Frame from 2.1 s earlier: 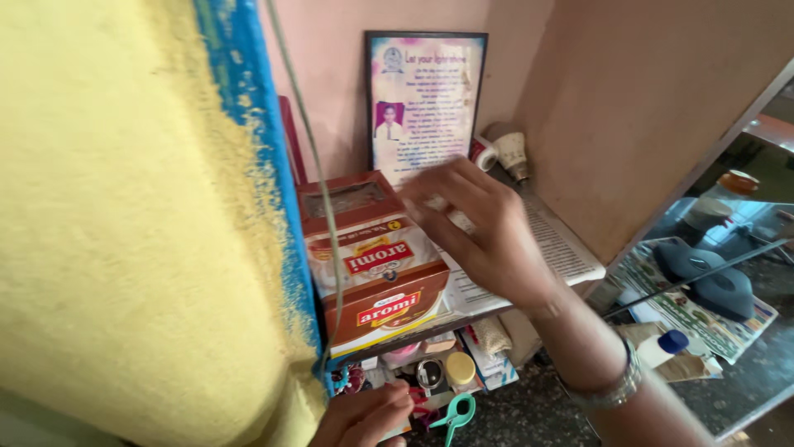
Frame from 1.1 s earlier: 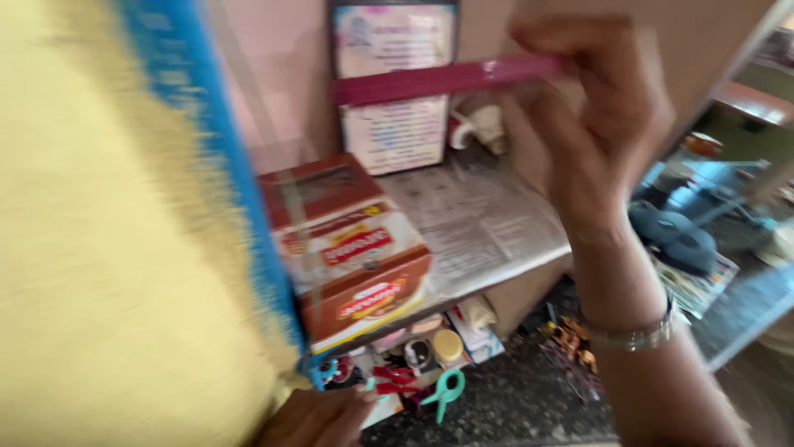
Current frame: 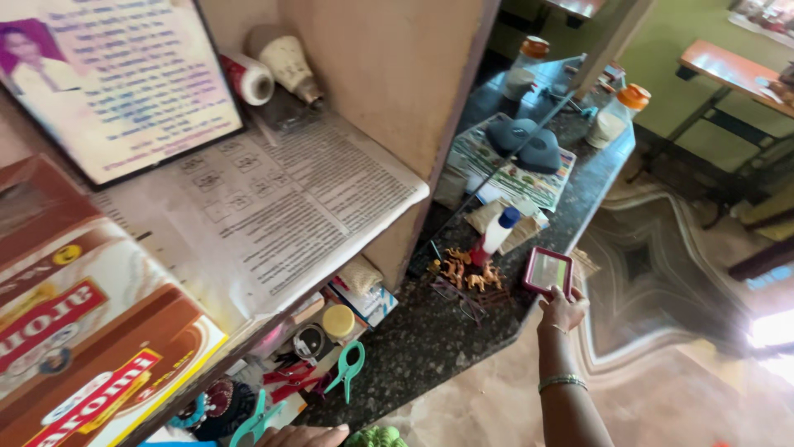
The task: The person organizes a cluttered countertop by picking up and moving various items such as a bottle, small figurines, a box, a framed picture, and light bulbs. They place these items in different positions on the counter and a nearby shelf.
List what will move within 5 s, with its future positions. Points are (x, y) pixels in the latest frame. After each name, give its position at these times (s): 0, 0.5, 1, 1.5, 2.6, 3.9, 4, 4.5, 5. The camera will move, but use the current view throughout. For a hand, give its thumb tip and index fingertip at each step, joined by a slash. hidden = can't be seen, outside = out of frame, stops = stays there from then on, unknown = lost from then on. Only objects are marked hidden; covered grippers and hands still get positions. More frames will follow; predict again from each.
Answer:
small pink-framed mirror: (548, 272) (527, 254) stops
brown and white Aromi box: (81, 325) (81, 325) (81, 325) (60, 332) (182, 339) outside outside (435, 426) (462, 404)
left hand: outside/(342, 428) (336, 437)/(337, 411) outside (257, 420)/(182, 404) outside/(218, 402) outside outside outside/(389, 435) outside/(428, 421)
right hand: (556, 284)/(571, 285) (518, 289)/(526, 282) (370, 322)/(367, 308) outside (336, 359)/(330, 294) outside outside outside/(449, 440) outside/(479, 422)

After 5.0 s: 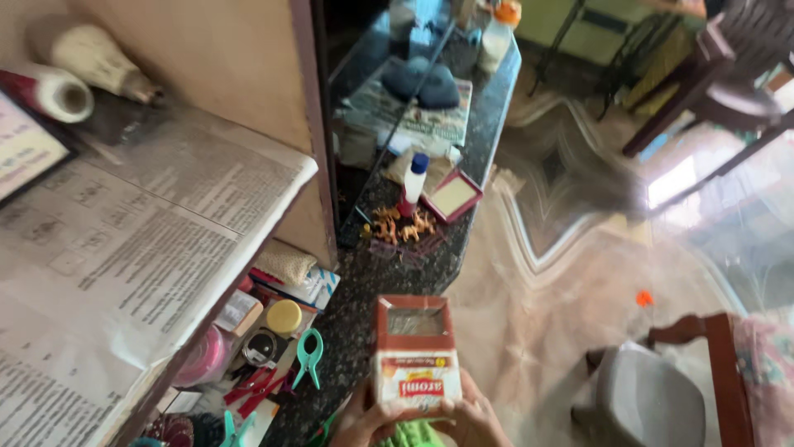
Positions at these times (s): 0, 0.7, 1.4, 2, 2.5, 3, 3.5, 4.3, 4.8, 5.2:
brown and white Aromi box: (416, 354) (519, 201) (486, 106) (483, 123) stops
black-framed picture with poem: (22, 147) (22, 147) (22, 147) (22, 147) (22, 147) (22, 147) outside (170, 120) (610, 171) (626, 256)
left hand: (396, 405)/(392, 377) (461, 283)/(446, 273) (413, 274)/(407, 272) (428, 271)/(431, 257) (285, 391)/(286, 379) (251, 396)/(256, 380) (250, 397)/(252, 381) (272, 446)/(267, 422) (335, 428)/(338, 394) (395, 380)/(403, 353)
right hand: (446, 397)/(437, 363) (536, 234)/(526, 229) (486, 119)/(486, 122) (506, 208)/(503, 199) (323, 208)/(315, 183) outside outside (88, 128)/(58, 53) (648, 264)/(679, 235) (631, 303)/(653, 277)

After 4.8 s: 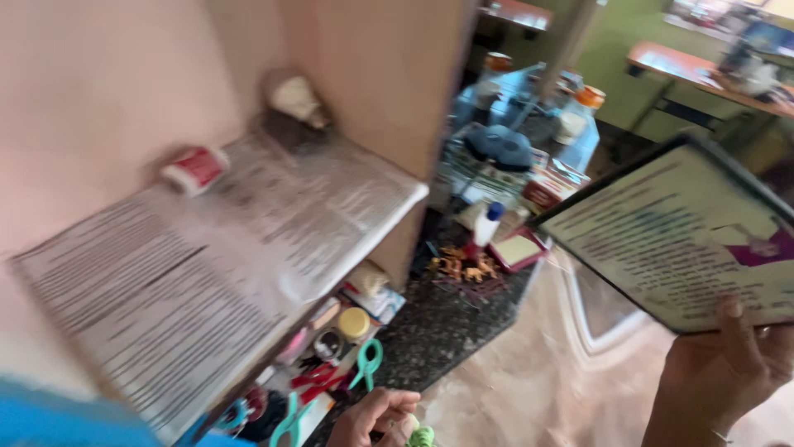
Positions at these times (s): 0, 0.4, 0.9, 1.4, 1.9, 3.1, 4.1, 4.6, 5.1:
black-framed picture with poem: (682, 236) (703, 329) (631, 214) (578, 171) stops
white thread spool with red label: (195, 170) (195, 170) hidden hidden hidden (202, 160) (272, 246) (481, 401) (457, 314)
left hand: (407, 422)/(410, 395) (458, 399)/(466, 378) (518, 323)/(516, 311) (474, 321)/(470, 306) (504, 294)/(504, 282) (365, 412)/(360, 394) outside/(401, 420) outside/(423, 425) outside/(414, 423)
right hand: (714, 310)/(744, 289) (704, 375)/(730, 352) (658, 223)/(665, 219) (572, 185)/(567, 169) (559, 191)/(559, 172) (207, 172)/(154, 144) (291, 281)/(265, 221) (465, 405)/(472, 370) (455, 322)/(453, 297)

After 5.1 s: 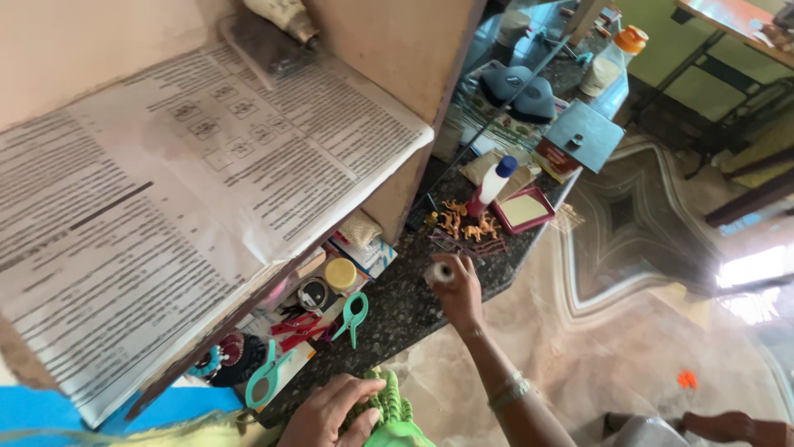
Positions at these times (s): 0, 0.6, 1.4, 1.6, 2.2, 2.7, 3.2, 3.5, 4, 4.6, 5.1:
white thread spool with red label: (440, 274) (421, 238) stops
white light bulb: (283, 12) (283, 12) outside outside (362, 91) (464, 337) (422, 332) (417, 309) (415, 294) (496, 258) (487, 223)
left hand: (375, 413)/(379, 384) (334, 389)/(337, 358) (336, 291)/(315, 246) (334, 285)/(316, 250) (332, 288)/(317, 258) (422, 369)/(419, 317) (422, 352)/(414, 312) (417, 329)/(404, 310) (416, 312)/(404, 303) (433, 310)/(430, 299) (425, 311)/(424, 303)
right hand: (437, 285)/(438, 259) (430, 251)/(428, 224) (305, 30)/outside (264, 8)/outside (356, 99)/(361, 34) (481, 313)/(462, 314) (443, 304)/(422, 306) (434, 304)/(429, 283) (419, 301)/(420, 279) (506, 264)/(494, 257) (492, 235)/(499, 218)

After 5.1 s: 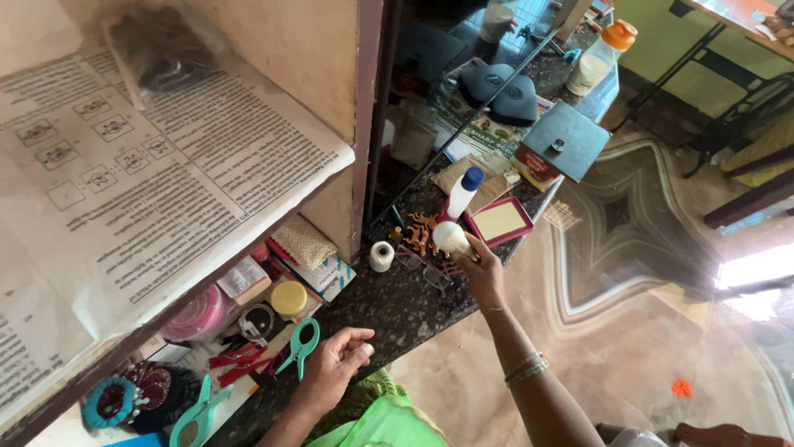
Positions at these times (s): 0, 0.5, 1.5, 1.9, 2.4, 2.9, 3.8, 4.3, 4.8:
white light bulb: (452, 240) (440, 231) stops
small zip bag with dark contents: (161, 51) (161, 51) (161, 51) (126, 57) (341, 234) (401, 319) (381, 340) stops
left hand: (370, 347)/(372, 336) (361, 353)/(364, 341) (150, 317)/(93, 273) (144, 298)/(82, 251) (155, 339)/(135, 315) (368, 350)/(358, 328) (358, 322)/(365, 322) (370, 329)/(373, 322) (366, 319)/(367, 314)
right hand: (453, 255)/(463, 235) (445, 250)/(458, 230) (200, 132)/(156, 65) (108, 108)/(71, 23) (342, 295)/(292, 218) (422, 316)/(389, 307) (410, 325)/(394, 317) (396, 315)/(394, 313) (394, 319)/(392, 314)

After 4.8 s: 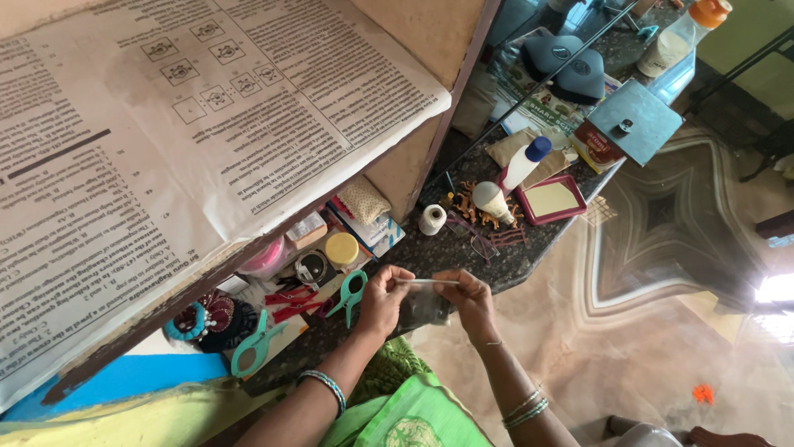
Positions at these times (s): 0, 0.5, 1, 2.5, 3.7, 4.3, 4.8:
small zip bag with dark contents: (423, 303) (429, 286) (424, 304) (389, 248) outside outside outside
left hand: (409, 284)/(410, 279) (422, 289)/(418, 285) (416, 286)/(419, 290) (361, 329)/(320, 264) (249, 251)/(206, 177) (243, 272)/(191, 192) (421, 336)/(424, 300)
right hand: (438, 286)/(436, 281) (447, 276)/(445, 270) (440, 287)/(438, 284) (428, 254)/(404, 225) outside (248, 59)/outside (546, 259)/(545, 246)

